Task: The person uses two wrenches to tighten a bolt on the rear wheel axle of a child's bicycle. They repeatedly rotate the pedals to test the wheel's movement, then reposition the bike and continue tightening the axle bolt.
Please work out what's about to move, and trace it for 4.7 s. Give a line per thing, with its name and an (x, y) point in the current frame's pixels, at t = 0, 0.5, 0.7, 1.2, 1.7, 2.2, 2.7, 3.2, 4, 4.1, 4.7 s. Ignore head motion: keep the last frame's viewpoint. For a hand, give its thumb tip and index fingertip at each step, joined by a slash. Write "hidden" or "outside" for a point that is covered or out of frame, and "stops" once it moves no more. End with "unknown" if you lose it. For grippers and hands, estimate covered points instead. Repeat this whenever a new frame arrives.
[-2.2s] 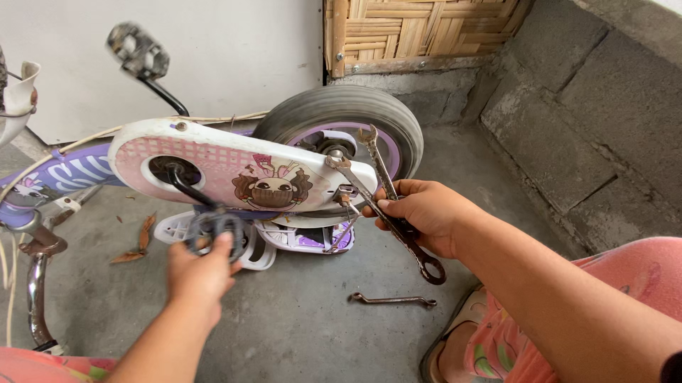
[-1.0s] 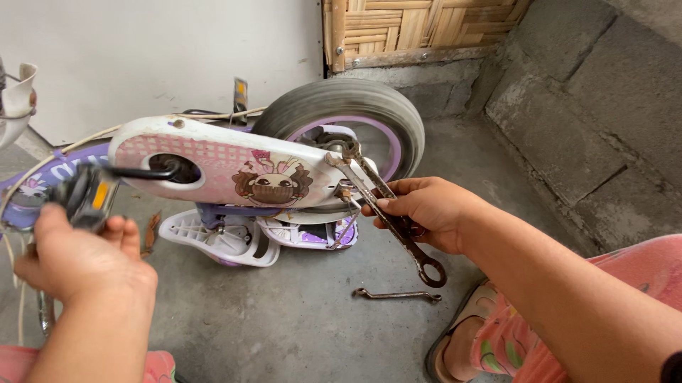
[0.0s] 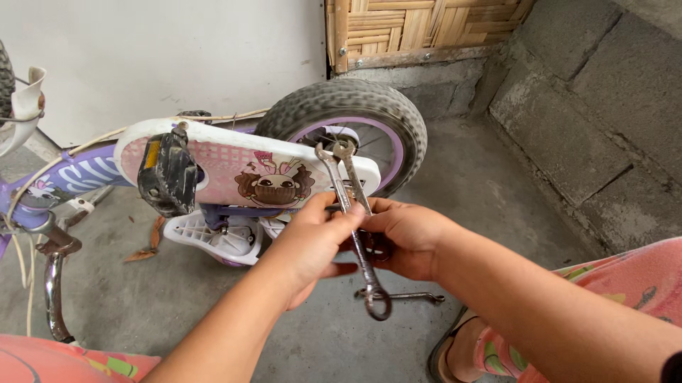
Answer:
long silver combination wrench: (353, 229) (313, 211) (296, 203) (290, 194) (291, 200) (292, 183) (292, 197) (303, 173) (273, 170) (280, 168) (289, 213)
shorter dark steel wrench: (360, 195) (389, 190) (412, 194) (405, 186) stops
left hand: (362, 207)/(359, 204) (300, 227)/(311, 217) (269, 217)/(283, 206) (270, 203)/(285, 195) (260, 208)/(286, 196) (276, 189)/(275, 180) (271, 202)/(273, 194) (288, 171)/(291, 165) (239, 168)/(247, 165) (240, 160)/(249, 158) (264, 226)/(269, 215)
right hand: (353, 210)/(345, 207) (392, 211)/(380, 209) (422, 205)/(415, 210) (426, 188)/(407, 184) (423, 186)/(401, 183) stops

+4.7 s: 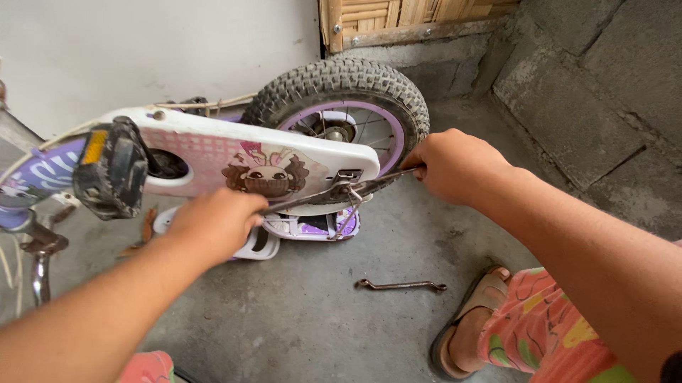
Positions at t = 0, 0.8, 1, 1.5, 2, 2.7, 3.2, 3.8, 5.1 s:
long silver combination wrench: (286, 205) (279, 191) (291, 180) (291, 191) (294, 170) (281, 202) (298, 168) (284, 190) (280, 189)
left hand: (259, 220)/(265, 209) (256, 193)/(253, 191) (271, 181)/(267, 181) (262, 199)/(260, 197) (274, 176)/(293, 162) (260, 217)/(247, 220) (287, 167)/(291, 156) (249, 196)/(245, 197) (246, 190)/(241, 195)

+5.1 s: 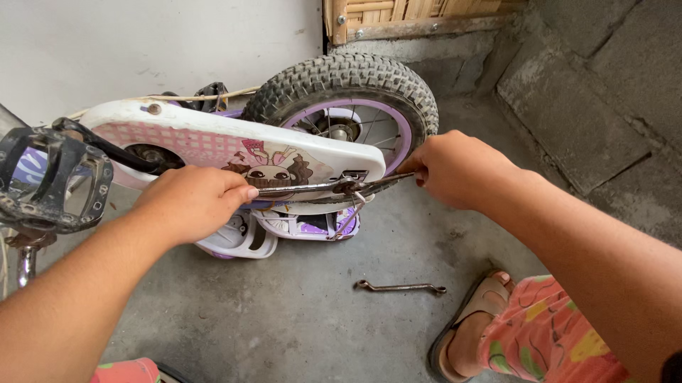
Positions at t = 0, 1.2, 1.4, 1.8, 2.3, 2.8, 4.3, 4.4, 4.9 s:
long silver combination wrench: (286, 190) (296, 210) (302, 216) (293, 179) (291, 194) (298, 211) (298, 170) (292, 179) (292, 195)
left hand: (251, 192)/(245, 197) (271, 223)/(265, 228) (279, 232)/(273, 236) (266, 182)/(242, 184) (261, 199)/(251, 201) (269, 226)/(261, 229) (278, 169)/(281, 159) (272, 182)/(272, 173) (266, 203)/(269, 198)

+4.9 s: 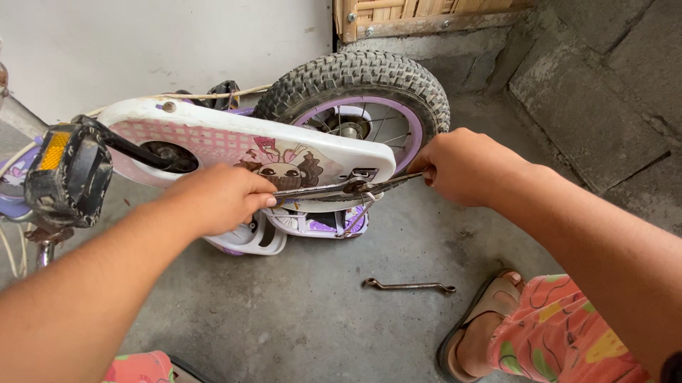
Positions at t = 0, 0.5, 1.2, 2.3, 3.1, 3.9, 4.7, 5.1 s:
long silver combination wrench: (298, 194) (311, 164) (300, 180) (297, 183) (295, 188) (307, 168) (303, 189) (316, 163)
left hand: (273, 202)/(275, 197) (287, 160)/(299, 153) (278, 183)/(282, 173) (276, 185)/(275, 178) (262, 192)/(264, 185) (287, 162)/(285, 157) (276, 194)/(271, 193) (308, 162)/(301, 157)
right hand: (437, 175)/(408, 171) (424, 177)/(415, 173) (430, 176)/(423, 172) (429, 171)/(424, 170) (425, 177)/(420, 178) (424, 174)/(417, 169) (426, 169)/(416, 170) (424, 166)/(416, 163)

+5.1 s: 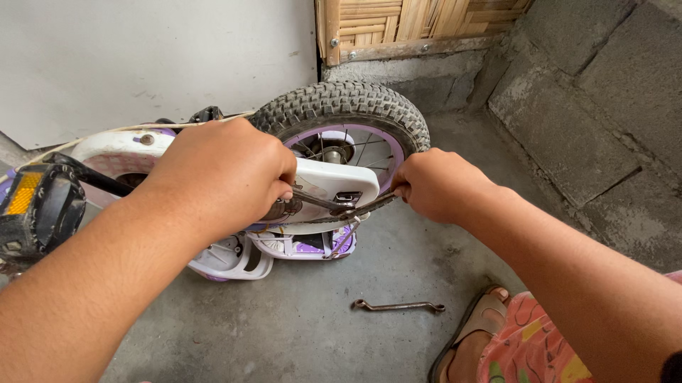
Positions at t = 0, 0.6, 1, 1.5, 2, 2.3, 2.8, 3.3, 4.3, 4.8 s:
long silver combination wrench: (294, 195) (298, 243) (279, 208) (290, 191) (283, 216) (277, 202) (277, 184) (296, 175) (278, 190) (307, 183)
shorter dark steel wrench: (389, 198) (395, 201) (394, 199) (393, 200) (396, 198) (396, 196) (403, 200) (403, 200) (394, 198) (389, 202)
left hand: (286, 195)/(279, 189) (272, 270)/(277, 267) (241, 212)/(242, 204) (266, 183)/(270, 179) (248, 221)/(252, 217) (249, 195)/(240, 195) (244, 157)/(264, 159) (255, 146)/(276, 151) (248, 183)/(261, 174) (280, 170)/(297, 168)
right hand: (403, 192)/(396, 189) (411, 198)/(403, 196) (414, 195)/(410, 193) (407, 195)/(401, 189) (410, 195)/(402, 192) (419, 194)/(409, 188) (422, 197)/(413, 191) (421, 198)/(411, 190) (411, 198)/(404, 193) (403, 200)/(391, 195)

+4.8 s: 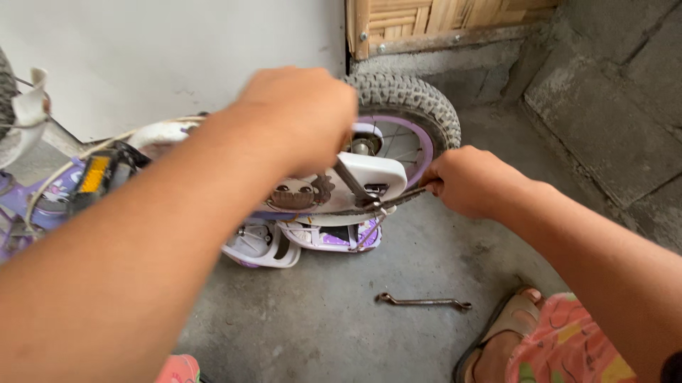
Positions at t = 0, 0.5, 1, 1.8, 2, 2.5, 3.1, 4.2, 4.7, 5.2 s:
long silver combination wrench: (340, 168) (309, 207) (302, 205) (326, 175) (392, 198) (551, 97) (456, 152) (432, 214) (435, 225) (419, 231)
shorter dark steel wrench: (420, 190) (421, 188) (425, 192) (402, 144) (398, 174) (522, 142) (452, 178) (430, 232) (434, 238) (424, 243)
left hand: (314, 155)/(331, 153) (275, 212)/(273, 206) (268, 207)/(249, 212) (304, 219)/(312, 225) (394, 247)/(406, 242) (145, 166)/(53, 105) (198, 176)/(179, 150) (110, 164)/(130, 167) (228, 239)/(217, 236) (82, 187)/(111, 186)
right hand: (435, 189)/(423, 184) (434, 186)/(426, 182) (441, 189)/(430, 182) (400, 168)/(400, 188) (364, 201)/(369, 210) (513, 112)/(488, 131) (445, 154)/(425, 170) (423, 207)/(405, 226) (424, 209)/(406, 232) (408, 206)/(393, 242)

